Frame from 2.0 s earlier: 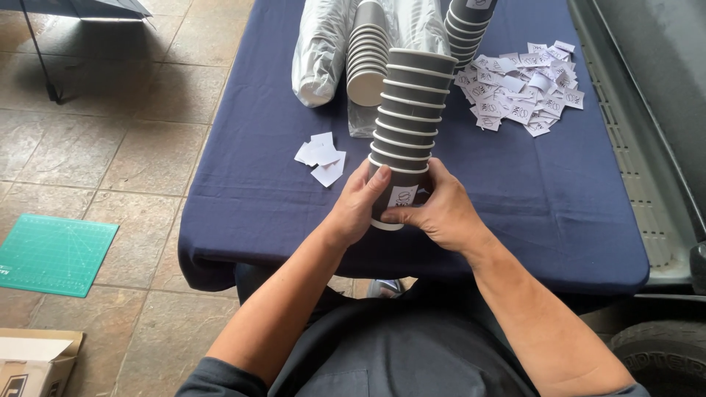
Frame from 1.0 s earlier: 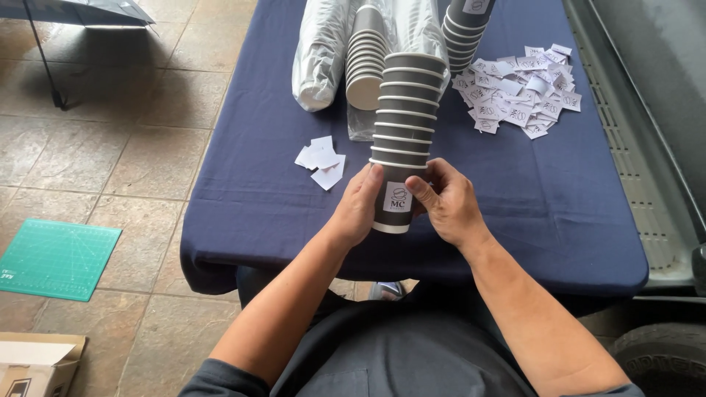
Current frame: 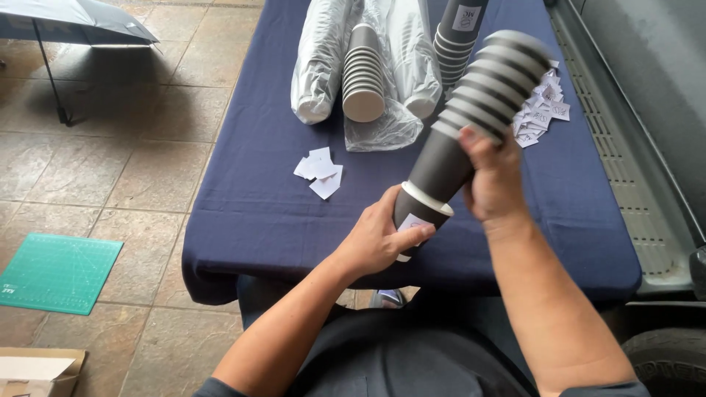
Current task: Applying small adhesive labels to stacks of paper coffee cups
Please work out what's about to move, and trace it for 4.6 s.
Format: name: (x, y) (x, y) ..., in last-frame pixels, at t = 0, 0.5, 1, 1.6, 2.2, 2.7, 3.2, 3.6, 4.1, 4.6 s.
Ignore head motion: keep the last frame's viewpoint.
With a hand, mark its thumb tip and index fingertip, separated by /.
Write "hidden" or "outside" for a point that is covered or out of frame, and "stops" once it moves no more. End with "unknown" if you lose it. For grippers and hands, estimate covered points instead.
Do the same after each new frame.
stack of dark paper cups: (478, 116) (422, 234) (404, 155) (408, 176) (416, 177) stops
dark paper cup with label: (417, 221) (345, 124) (402, 92) hidden hidden hidden hidden hidden hidden hidden
small white MC label: hidden hidden hidden (520, 122) (417, 135) stops
left hand: (431, 231)/(412, 192) (342, 106)/(335, 103) (431, 155)/(392, 96) (395, 155)/(352, 130) (411, 135)/(406, 137) (400, 139)/(409, 142) (411, 148)/(410, 142) stops
right hand: (462, 123)/(477, 111) (418, 247)/(406, 205) (384, 182)/(410, 130) (507, 128)/(521, 122) (419, 133)/(434, 122) (407, 145)/(411, 135) (409, 147)/(409, 142) stops

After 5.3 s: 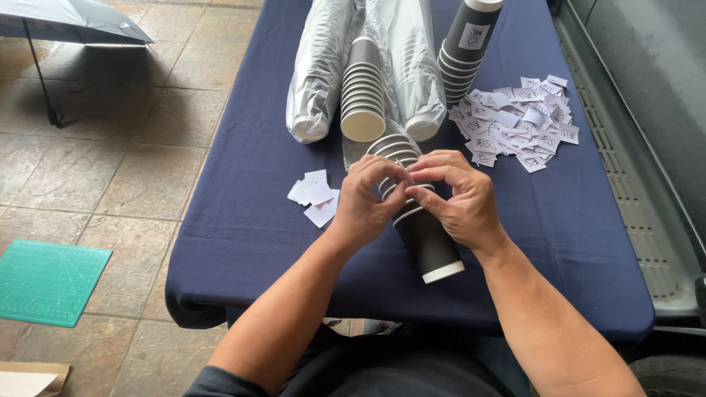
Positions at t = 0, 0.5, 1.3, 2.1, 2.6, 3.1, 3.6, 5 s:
stack of dark paper cups: (417, 214) (417, 214) (417, 214) (417, 214) (424, 187) (397, 179) (392, 179) (396, 184)
small white MC label: (413, 176) (444, 156) (419, 167) (442, 148) (502, 144) (492, 150) (412, 238) (401, 241)
left hand: (411, 183)/(409, 181) (367, 182)/(369, 180) (421, 181)/(427, 161) (391, 192)/(380, 167) (423, 221)/(394, 183) (401, 202)/(411, 188) (392, 205)/(386, 201) (385, 206)/(396, 212)
right hand: (405, 190)/(412, 177) (465, 157)/(463, 157) (420, 184)/(422, 181) (453, 151)/(454, 149) (428, 209)/(500, 161) (413, 216)/(492, 165) (428, 233)/(425, 243) (395, 229)/(412, 205)

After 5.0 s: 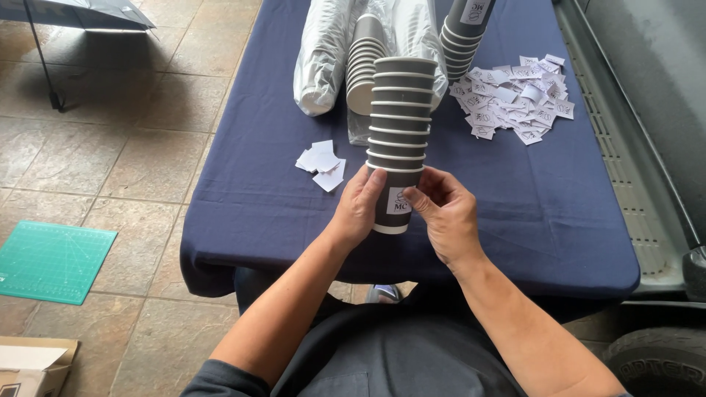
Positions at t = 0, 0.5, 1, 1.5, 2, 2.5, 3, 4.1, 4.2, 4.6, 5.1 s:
stack of dark paper cups: (398, 143) (389, 139) (394, 142) (398, 143) (400, 143) (428, 159) (431, 163) (399, 171) (397, 171) (400, 187) (400, 190)
small white MC label: (402, 201) (398, 199) (397, 194) (398, 197) (393, 199) (410, 219) (404, 220) hidden hidden hidden hidden
small white MC label: hidden hidden hidden hidden hidden hidden hidden hidden hidden (478, 120) (460, 115)
left hand: (387, 165)/(397, 174) (404, 179)/(392, 174) (416, 201)/(390, 161) (397, 183)/(383, 152) (417, 204)/(387, 147) (411, 199)/(399, 157) (405, 199)/(408, 188) (395, 136)/(369, 104) (398, 134)/(365, 108) (397, 146)/(366, 130) (386, 145)/(375, 123)
right hand: (396, 189)/(413, 168) (410, 177)/(409, 169) (412, 182)/(414, 168) (410, 183)/(413, 171) (410, 185)/(414, 170) (403, 161)/(427, 129) (417, 174)/(424, 136) (407, 160)/(397, 153) (443, 137)/(434, 133) (473, 123)/(489, 110) (461, 114)/(467, 108)

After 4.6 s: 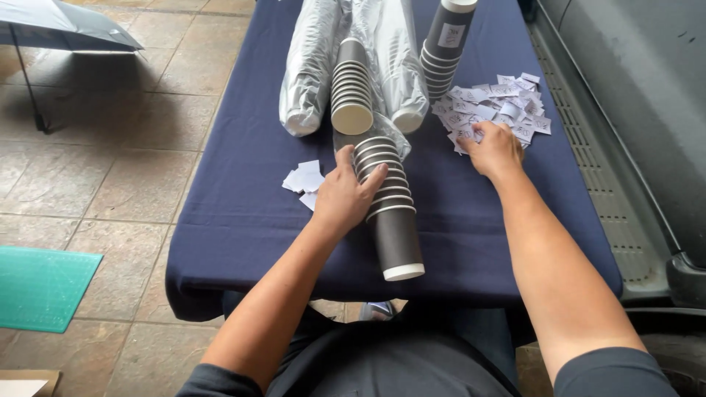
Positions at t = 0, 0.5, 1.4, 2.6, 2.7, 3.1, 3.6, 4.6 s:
small white MC label: (463, 138) (446, 134) (408, 159) (405, 157) (406, 157) (406, 159) (404, 158) (425, 144)
left hand: (386, 166)/(355, 150) (374, 166)/(363, 145) (394, 165)/(397, 166) (398, 173)/(398, 167) (397, 172)/(398, 168) (398, 172)/(399, 167) (395, 174)/(396, 168) (302, 192)/(304, 188)
right hand: (459, 141)/(474, 127) (447, 134)/(452, 127) (396, 173)/(401, 164) (399, 175)/(400, 169) (398, 176)/(399, 169) (398, 176)/(400, 168) (397, 178)/(397, 171) (444, 145)/(442, 147)

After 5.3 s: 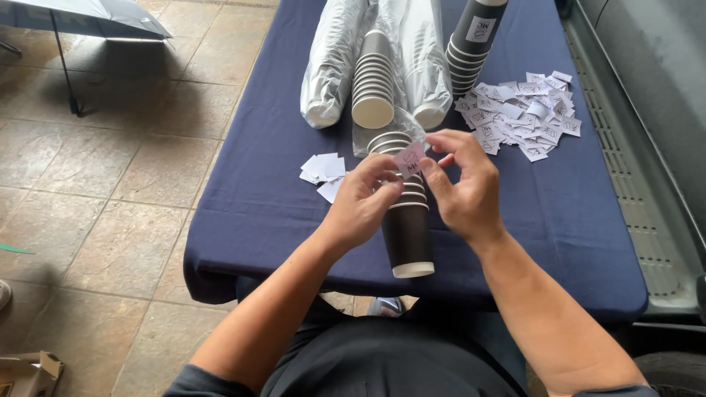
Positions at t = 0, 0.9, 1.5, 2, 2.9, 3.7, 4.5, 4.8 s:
stack of dark paper cups: (404, 206) (425, 168) (401, 158) (397, 158) (405, 165) (407, 168) (462, 148) (442, 205)
dark paper cup with label: (409, 241) (414, 228) (401, 212) (399, 213) (402, 223) (397, 225) (401, 252) (334, 146)
small white MC label: (410, 159) (506, 139) (425, 216) (415, 214) (409, 221) (402, 223) (407, 258) (343, 143)
left hand: (401, 185)/(409, 170) (436, 208)/(410, 146) (402, 187)/(398, 160) (395, 187)/(395, 159) (398, 193)/(404, 167) (391, 193)/(402, 169) (420, 259)/(408, 186) (337, 121)/(313, 114)
right hand: (422, 157)/(427, 141) (438, 196)/(509, 150) (435, 214)/(436, 216) (421, 210)/(422, 209) (413, 201)/(422, 186) (403, 206)/(418, 198) (454, 151)/(459, 134) (448, 196)/(422, 189)

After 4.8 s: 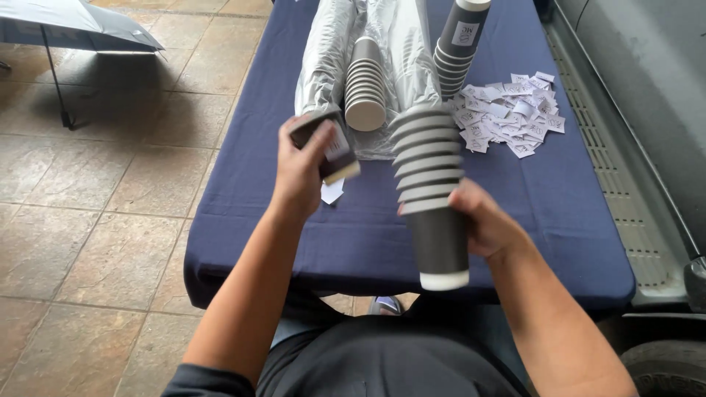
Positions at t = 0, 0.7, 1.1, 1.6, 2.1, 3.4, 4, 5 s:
stack of dark paper cups: (432, 196) (392, 187) (398, 187) (394, 188) (394, 189) (388, 189) stops
left hand: (330, 122)/(306, 116) (393, 145)/(364, 131) (373, 154)/(350, 150) (370, 155)/(345, 144) (368, 157)/(346, 148) (332, 167)/(340, 146) (335, 171)/(340, 149) (339, 168)/(339, 151)
right hand: (438, 189)/(413, 184) (431, 156)/(425, 150) (516, 128)/(527, 131) (533, 136)/(541, 127) (538, 125)/(551, 122) (313, 238)/(323, 232) (461, 120)/(476, 107) (483, 119)/(535, 107)

